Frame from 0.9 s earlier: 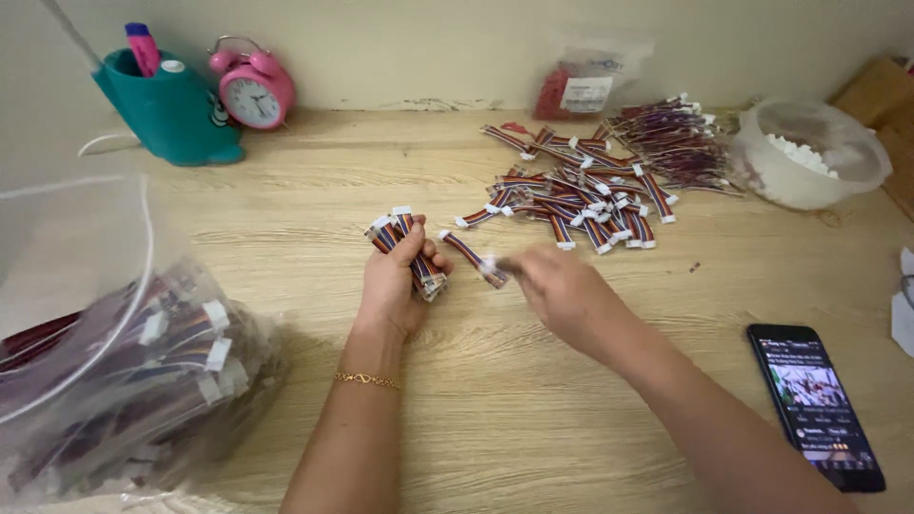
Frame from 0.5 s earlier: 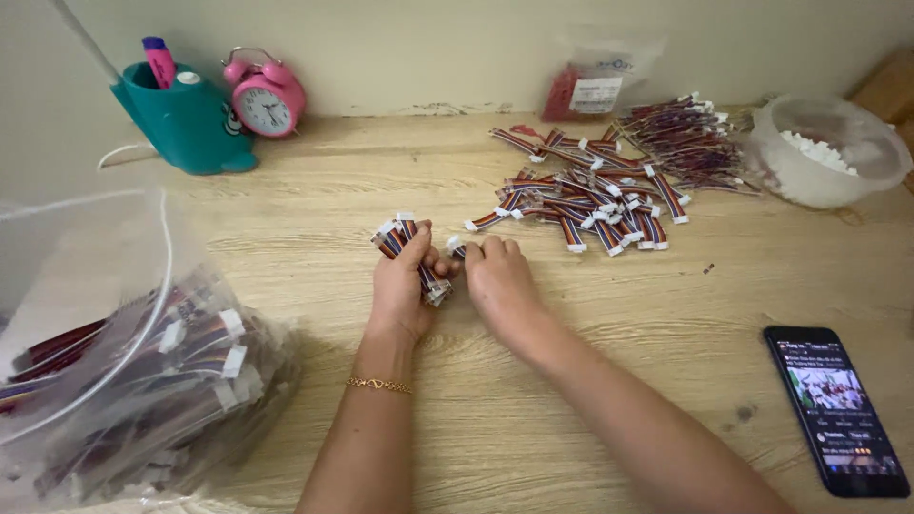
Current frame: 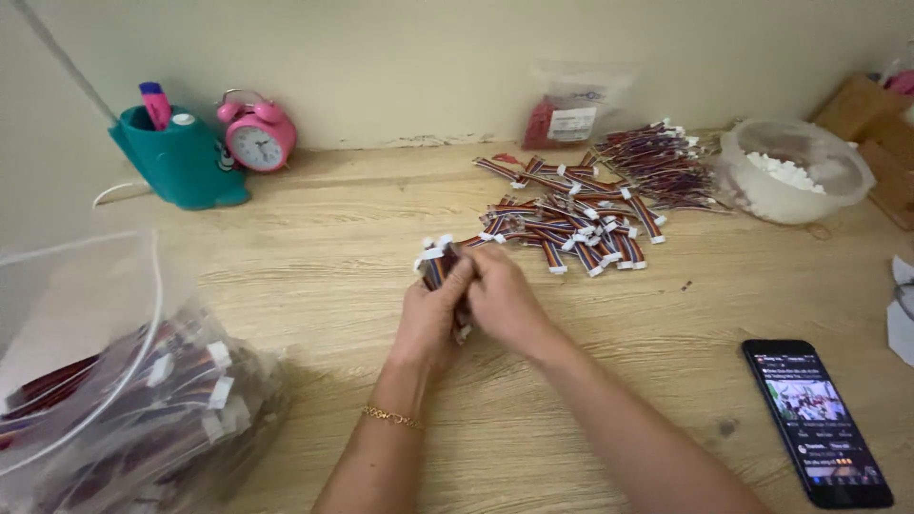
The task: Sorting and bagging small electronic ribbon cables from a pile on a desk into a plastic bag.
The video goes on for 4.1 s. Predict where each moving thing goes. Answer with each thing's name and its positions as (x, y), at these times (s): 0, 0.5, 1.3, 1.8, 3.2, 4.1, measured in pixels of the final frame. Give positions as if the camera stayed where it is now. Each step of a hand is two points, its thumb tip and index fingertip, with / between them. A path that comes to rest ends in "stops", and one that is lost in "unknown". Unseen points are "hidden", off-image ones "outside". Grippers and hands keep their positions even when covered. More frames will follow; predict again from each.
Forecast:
bundle of ribbon cables: (443, 278) (430, 282) (410, 281) (413, 282) (400, 282) (423, 269)
small bunch of ribbon cables: hidden hidden (499, 263) (498, 259) (496, 271) (474, 227)
left hand: (475, 260)/(470, 269) (428, 249)/(440, 249) (410, 248)/(420, 250) (413, 247)/(422, 252) (399, 249)/(408, 252) (453, 250)/(443, 250)
right hand: (470, 276)/(458, 261) (507, 249)/(501, 191) (516, 247)/(501, 233) (534, 217)/(519, 210) (496, 266)/(491, 259) (469, 243)/(478, 247)

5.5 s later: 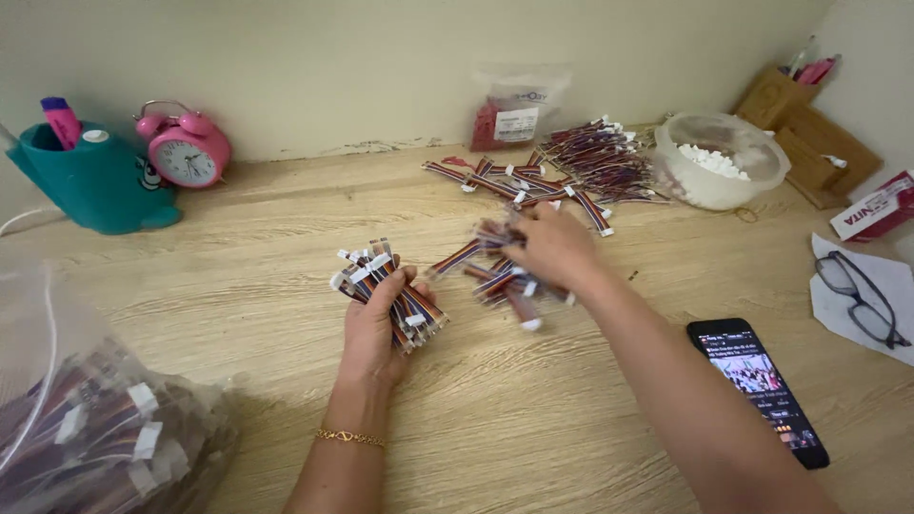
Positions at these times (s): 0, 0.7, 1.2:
loose pile of ribbon cables: (517, 271) (504, 289) (504, 289)
right hand: (505, 255)/(515, 236) (541, 174)/(527, 181) (530, 237)/(534, 224)

